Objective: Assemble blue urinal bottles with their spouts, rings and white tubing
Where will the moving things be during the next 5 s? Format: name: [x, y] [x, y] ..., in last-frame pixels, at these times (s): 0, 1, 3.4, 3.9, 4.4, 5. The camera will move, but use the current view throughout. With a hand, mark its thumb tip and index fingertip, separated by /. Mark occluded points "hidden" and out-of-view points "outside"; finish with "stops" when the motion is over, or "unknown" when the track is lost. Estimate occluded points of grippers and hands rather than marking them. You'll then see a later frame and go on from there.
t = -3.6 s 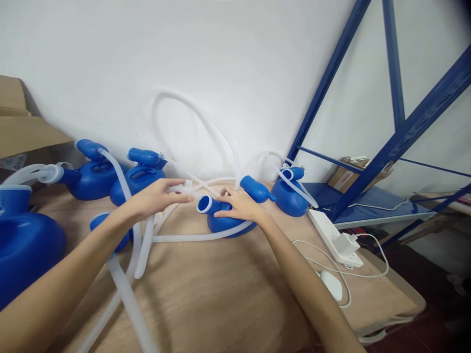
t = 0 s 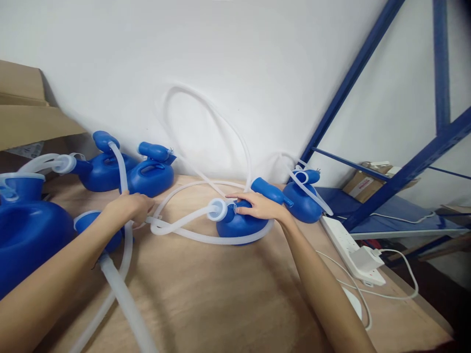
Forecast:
blue urinal bottle: [240, 224] [244, 228] [246, 226] [247, 227] [253, 229] [253, 229]
white tubing with screw cap: [228, 241] [232, 248] [242, 251] stops
translucent white lid with ring: [139, 222] hidden [133, 215] [177, 180] [210, 195] [212, 197]
left hand: [146, 221]/[143, 213] [156, 224]/[165, 218] [161, 201]/[162, 194] [185, 187]/[182, 177] [215, 204]/[200, 192] [221, 202]/[208, 198]
right hand: [234, 210]/[225, 197] [231, 209]/[233, 208] [232, 200]/[229, 198] [230, 201]/[226, 198] [221, 212]/[223, 167] [256, 193]/[263, 181]

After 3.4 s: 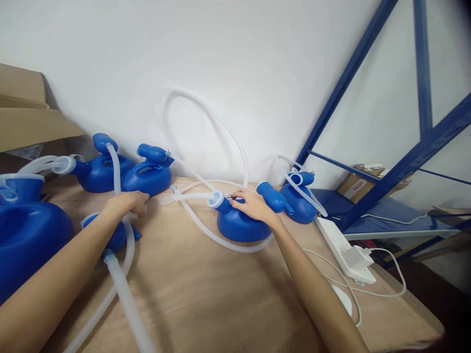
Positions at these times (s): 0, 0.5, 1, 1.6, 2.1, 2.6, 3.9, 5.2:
blue urinal bottle: [241, 226] [241, 227] [237, 238] stops
blue spout with handle: [272, 197] [272, 197] [272, 197] [261, 193] [249, 188] [237, 183] [248, 214] [206, 196]
translucent white lid with ring: [131, 215] [175, 180] [206, 195] [208, 197] [212, 199] [216, 204] [220, 206] [183, 186]
left hand: [160, 201]/[160, 195] [183, 188]/[180, 178] [210, 204]/[197, 192] [217, 202]/[205, 198] [217, 211]/[224, 195] [219, 218]/[227, 200] [218, 221]/[235, 186] [184, 188]/[200, 172]
right hand: [229, 201]/[226, 198] [227, 202]/[223, 199] [217, 211]/[219, 169] [252, 194]/[259, 183] [244, 192]/[244, 174] [234, 190]/[232, 172] [235, 187]/[226, 196] [203, 206]/[209, 186]

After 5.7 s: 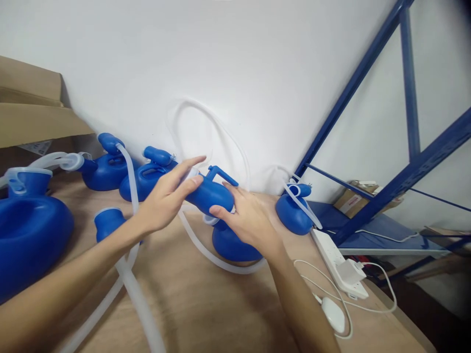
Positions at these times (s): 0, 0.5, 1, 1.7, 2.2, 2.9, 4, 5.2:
blue spout with handle: [211, 197] [200, 206] [200, 207] [208, 209] [207, 210] [207, 209] [203, 213] [198, 212]
translucent white lid with ring: [193, 177] [180, 185] [179, 199] [185, 196] [186, 208] hidden hidden [177, 197]
left hand: [198, 173]/[203, 156] [197, 183]/[208, 168] [196, 190]/[203, 185] [202, 201]/[208, 189] [200, 203]/[217, 187] [201, 205]/[217, 194] [199, 192]/[208, 193] [201, 189]/[204, 184]
right hand: [209, 198]/[220, 185] [205, 182]/[200, 181] [216, 177]/[208, 178] [213, 181]/[214, 187] [212, 182]/[215, 186] [211, 191]/[217, 192] [204, 195]/[208, 188] [204, 198]/[208, 189]

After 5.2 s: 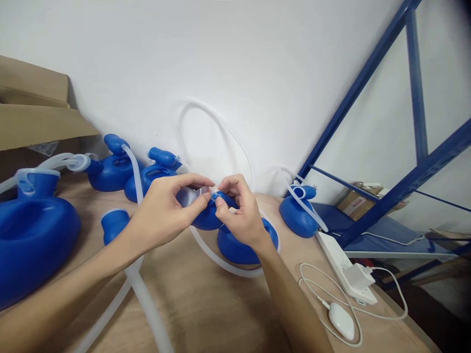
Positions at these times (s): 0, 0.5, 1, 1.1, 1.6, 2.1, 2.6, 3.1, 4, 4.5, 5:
blue urinal bottle: [240, 250] [240, 250] [240, 250] [240, 250] [240, 250] [240, 250] [240, 250] [240, 250] [240, 250] [247, 243] [243, 231]
blue spout with handle: [209, 215] [201, 222] [199, 222] [200, 224] [201, 229] [205, 229] [208, 235] [207, 235] [222, 213] [188, 176] [170, 164]
translucent white lid with ring: [188, 199] [182, 223] [180, 226] [177, 230] [177, 234] [183, 235] [188, 240] [190, 239] [200, 209] [162, 167] [143, 155]
left hand: [212, 192]/[214, 187] [205, 197]/[207, 199] [203, 200]/[211, 203] [203, 201]/[210, 204] [206, 205]/[208, 206] [208, 204]/[204, 212] [210, 204]/[210, 213] [211, 203]/[216, 209] [217, 220]/[227, 194] [189, 171]/[176, 142] [168, 155]/[159, 139]
right hand: [215, 201]/[219, 192] [211, 209]/[217, 210] [210, 214]/[212, 209] [210, 213]/[212, 208] [210, 213]/[218, 206] [213, 210]/[219, 206] [217, 210]/[224, 201] [220, 213]/[222, 209] [228, 188]/[222, 180] [252, 236]/[243, 211] [245, 222]/[240, 201]

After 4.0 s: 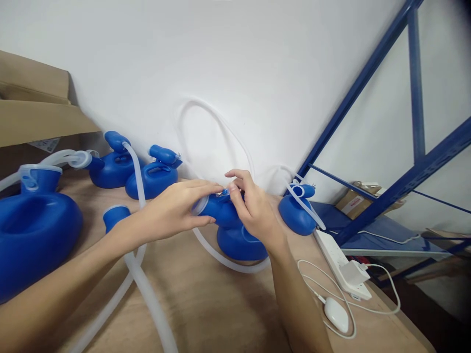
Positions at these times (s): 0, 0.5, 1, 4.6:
blue urinal bottle: [241, 244] [246, 239] [242, 228] [252, 230]
white tubing with screw cap: [241, 268] [241, 268] [241, 268] [257, 175]
blue spout with handle: [222, 209] [189, 173] [171, 161] [192, 170]
translucent white lid with ring: [201, 205] [163, 164] [145, 152] [140, 176]
left hand: [217, 216]/[227, 191] [190, 168]/[177, 140] [169, 152]/[160, 136] [184, 176]/[153, 126]
right hand: [228, 185]/[222, 177] [252, 232]/[243, 209] [244, 219]/[240, 198] [263, 162]/[257, 187]

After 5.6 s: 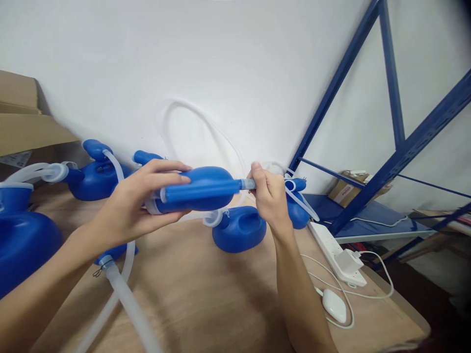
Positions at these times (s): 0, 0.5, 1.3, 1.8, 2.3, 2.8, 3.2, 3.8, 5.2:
white tubing with screw cap: [249, 183] [249, 189] [235, 186] [233, 182] [245, 187] [241, 180] [246, 183] stops
blue spout with handle: [200, 189] [211, 211] [193, 186] [188, 187] [202, 205] [171, 181] [176, 185] [183, 187] [182, 186]
translucent white lid with ring: [152, 203] [164, 224] [155, 181] [143, 185] [155, 211] [113, 178] [120, 183] [134, 187] [134, 183]
left hand: [185, 207]/[190, 182] [201, 222]/[203, 232] [185, 173]/[179, 172] [178, 188]/[172, 174] [203, 227]/[191, 192] [172, 196]/[160, 165] [172, 200]/[163, 167] [177, 203]/[163, 173] [176, 203]/[169, 169]
right hand: [254, 161]/[249, 192] [246, 163]/[249, 198] [227, 184]/[222, 181] [229, 179]/[225, 184] [248, 176]/[242, 195] [234, 187]/[223, 167] [230, 189]/[229, 171] [227, 179]/[224, 169] [226, 186]/[229, 179]

